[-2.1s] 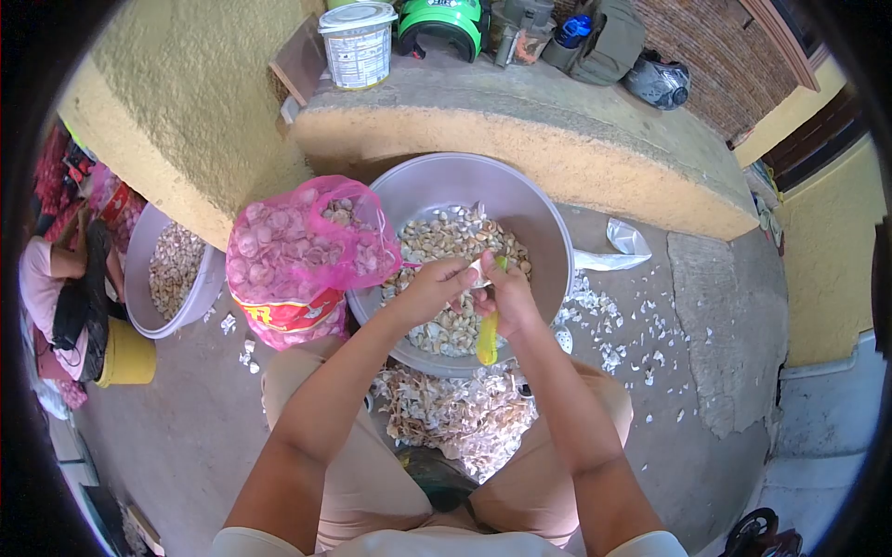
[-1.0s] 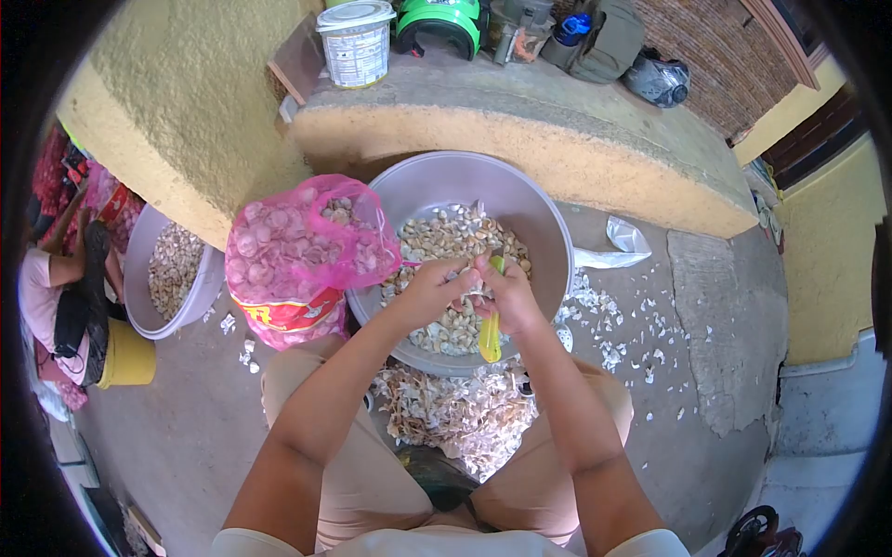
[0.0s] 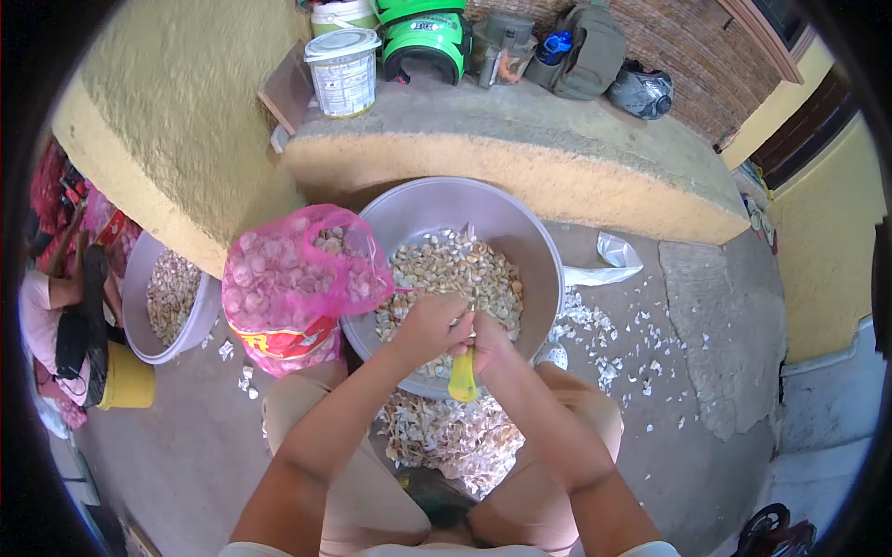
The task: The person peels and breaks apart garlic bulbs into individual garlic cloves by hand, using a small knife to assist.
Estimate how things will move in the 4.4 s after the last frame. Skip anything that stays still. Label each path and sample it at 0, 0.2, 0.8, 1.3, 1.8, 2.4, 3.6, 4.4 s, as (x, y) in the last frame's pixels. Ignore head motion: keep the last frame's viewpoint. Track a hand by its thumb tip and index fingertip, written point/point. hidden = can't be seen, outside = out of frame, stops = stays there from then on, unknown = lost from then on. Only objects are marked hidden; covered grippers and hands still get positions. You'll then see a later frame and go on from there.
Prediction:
yellow-green utility knife: (464, 368) (472, 354) (501, 321) (481, 325) (468, 336) (481, 331) (397, 271) (426, 291)
garlic bulb: (467, 329) (466, 304) (428, 291) (444, 299) (448, 297) (407, 282) hidden hidden
dark printed can: (435, 497) (435, 497) (435, 497) (435, 497) (435, 497) (435, 497) (429, 501) (390, 442)
left hand: (467, 310)/(456, 312) (460, 295)/(447, 304) (436, 282)/(433, 285) (443, 286)/(447, 295) (443, 286)/(448, 298) (400, 257)/(411, 268) (409, 283)/(403, 289) (429, 296)/(422, 302)
right hand: (462, 294)/(454, 310) (470, 283)/(464, 295) (481, 279)/(483, 279) (452, 287)/(456, 293) (448, 289)/(447, 293) (460, 288)/(464, 294) (436, 504)/(434, 496) (439, 486)/(417, 456)

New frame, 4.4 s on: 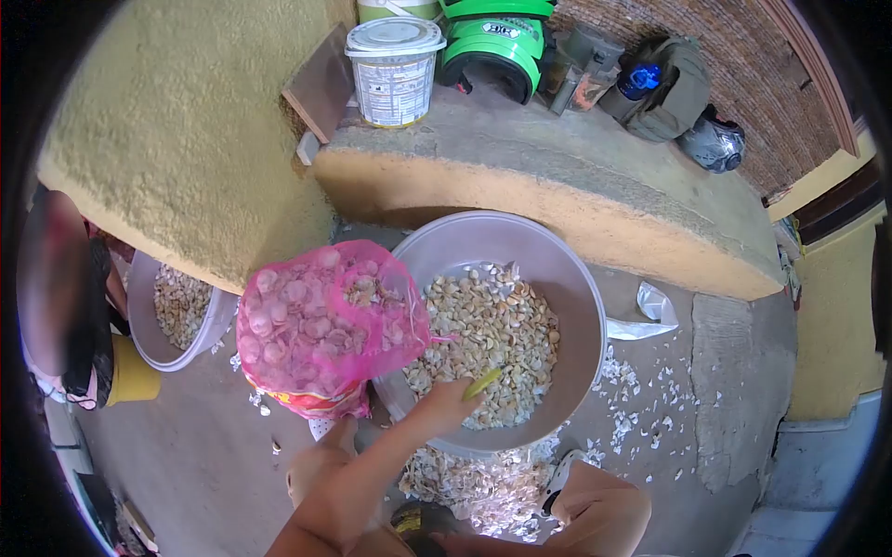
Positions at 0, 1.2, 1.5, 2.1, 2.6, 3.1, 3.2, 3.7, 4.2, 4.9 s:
yellow-green utility knife: (478, 386) (446, 419) (430, 401) (441, 395) (440, 398) (391, 382) (403, 384) (462, 413) (451, 401) (451, 384)
white lidded bucket: (394, 74) (394, 74) (394, 74) (397, 73) (424, 68) (509, 409) (505, 494) (439, 541) (448, 545) (457, 549)
dark printed can: (422, 524) hidden hidden hidden hidden hidden hidden hidden (441, 518) (441, 518)
left hand: (483, 397)/(472, 395) (443, 428)/(434, 424) (431, 412)/(420, 410) (438, 409)/(428, 406) (439, 410)/(427, 407) (389, 397)/(381, 396) (400, 398)/(394, 396) (454, 423)/(450, 421) (441, 413)/(437, 404) (439, 399)/(436, 393)
right hand: (459, 549)/(438, 515) (468, 437)/(473, 423) (464, 299)/(454, 299) (410, 56)/(411, 47) (433, 37)/(452, 41) (526, 453)/(531, 445) (517, 528)/(515, 513) (499, 486)/(501, 467) (450, 528)/(447, 502) (467, 542)/(445, 508)

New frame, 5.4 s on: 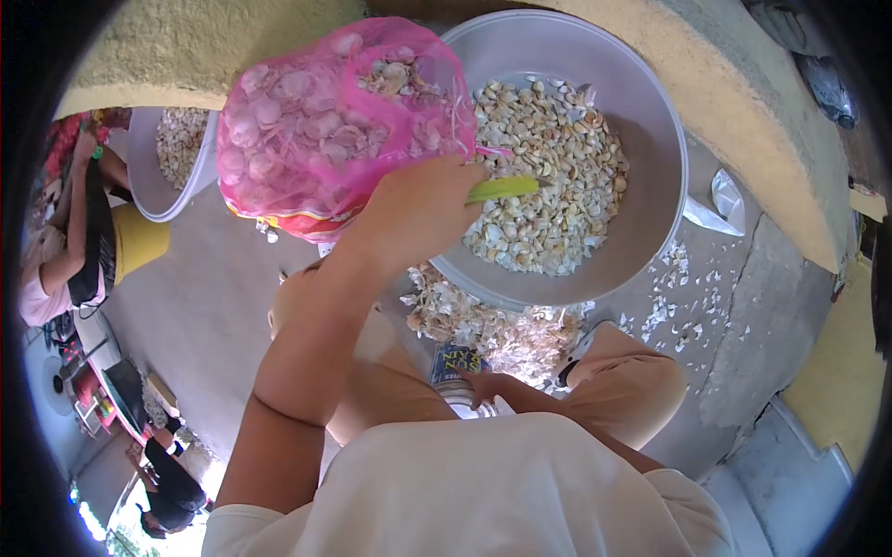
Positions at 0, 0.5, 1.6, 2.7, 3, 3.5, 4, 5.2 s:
yellow-green utility knife: (495, 189) (498, 267) (586, 452) (629, 333) (642, 336) (596, 341) (609, 355) (592, 393)
garlic bulb: hidden hidden hidden hidden hidden (510, 309) (552, 346) (549, 379)
left hand: (471, 211)/(475, 190) (462, 282)/(469, 259) (423, 322)/(420, 297) (435, 97)/(434, 87) (439, 91)/(435, 71) (531, 347)/(529, 286) (564, 367)/(571, 330) (554, 344)/(567, 365)
right hand: (477, 414)/(456, 366) (461, 400)/(445, 383) (579, 471)/(580, 442) (625, 352)/(624, 335) (636, 343)/(634, 328) (575, 345)/(584, 320) (567, 363)/(574, 339) (570, 376)/(570, 388)

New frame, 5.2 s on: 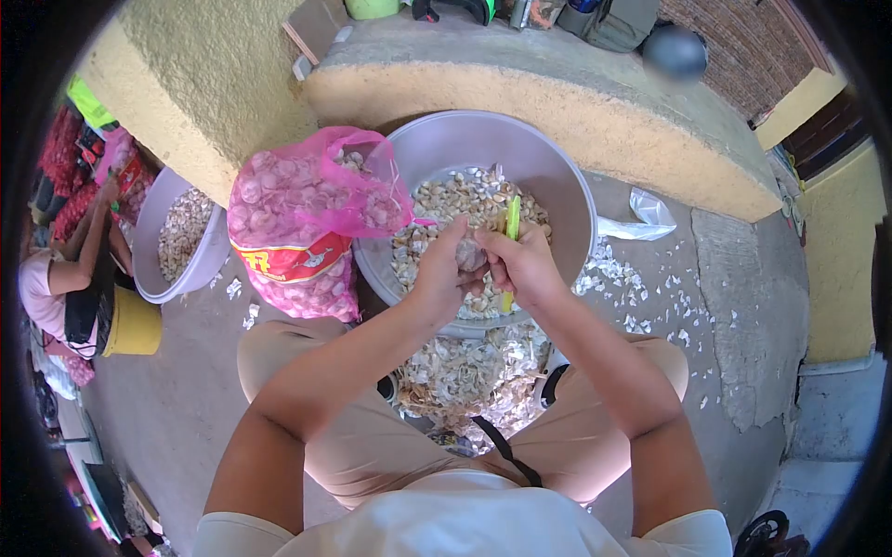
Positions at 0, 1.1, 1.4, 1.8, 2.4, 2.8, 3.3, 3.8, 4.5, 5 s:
yellow-green utility knife: (510, 248) (519, 243) (520, 249) (515, 258) (502, 267) (531, 265) (552, 280) (527, 286) (548, 277) (526, 287)
garlic bulb: (471, 253) (473, 241) (472, 248) (465, 251) (467, 254) (482, 254) (499, 282) (479, 288) (490, 284) (481, 303)
left hand: (459, 217)/(483, 244) (460, 208)/(494, 250) (463, 209)/(492, 253) (478, 251)/(476, 241) (459, 257)/(453, 250) (442, 254)/(436, 269) (413, 278)/(411, 285) (478, 277)/(468, 269) (450, 317)/(443, 314) (483, 274)/(491, 290)
right hand: (479, 231)/(491, 252) (493, 218)/(502, 244) (491, 231)/(499, 257) (484, 243)/(491, 267) (475, 250)/(482, 274) (502, 248)/(505, 269) (520, 267)/(524, 283) (493, 279)/(506, 299) (513, 272)/(521, 289) (492, 284)/(502, 300)

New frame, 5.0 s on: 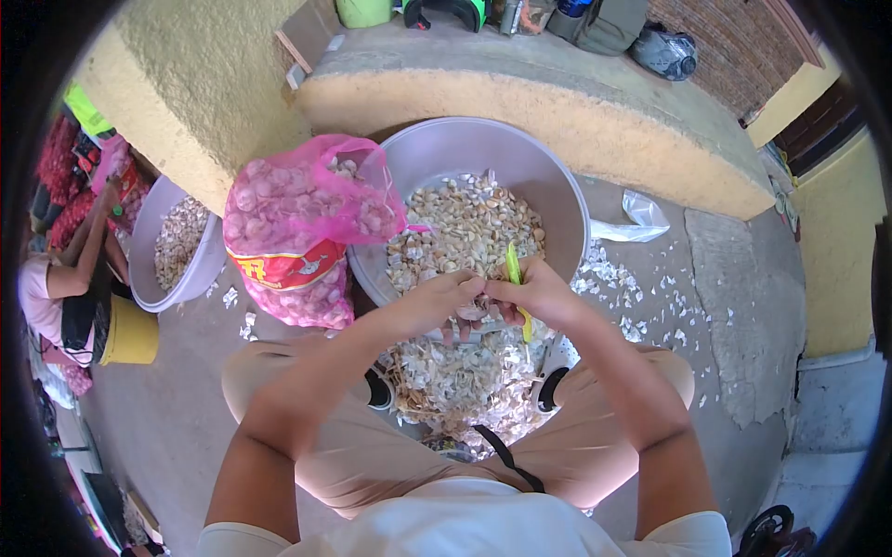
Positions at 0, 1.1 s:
yellow-green utility knife: (519, 288) (501, 277)
garlic bulb: (474, 305) (450, 271)
left hand: (475, 276)/(484, 292) (449, 245)/(464, 251)
right hand: (484, 286)/(495, 302) (482, 292)/(493, 281)

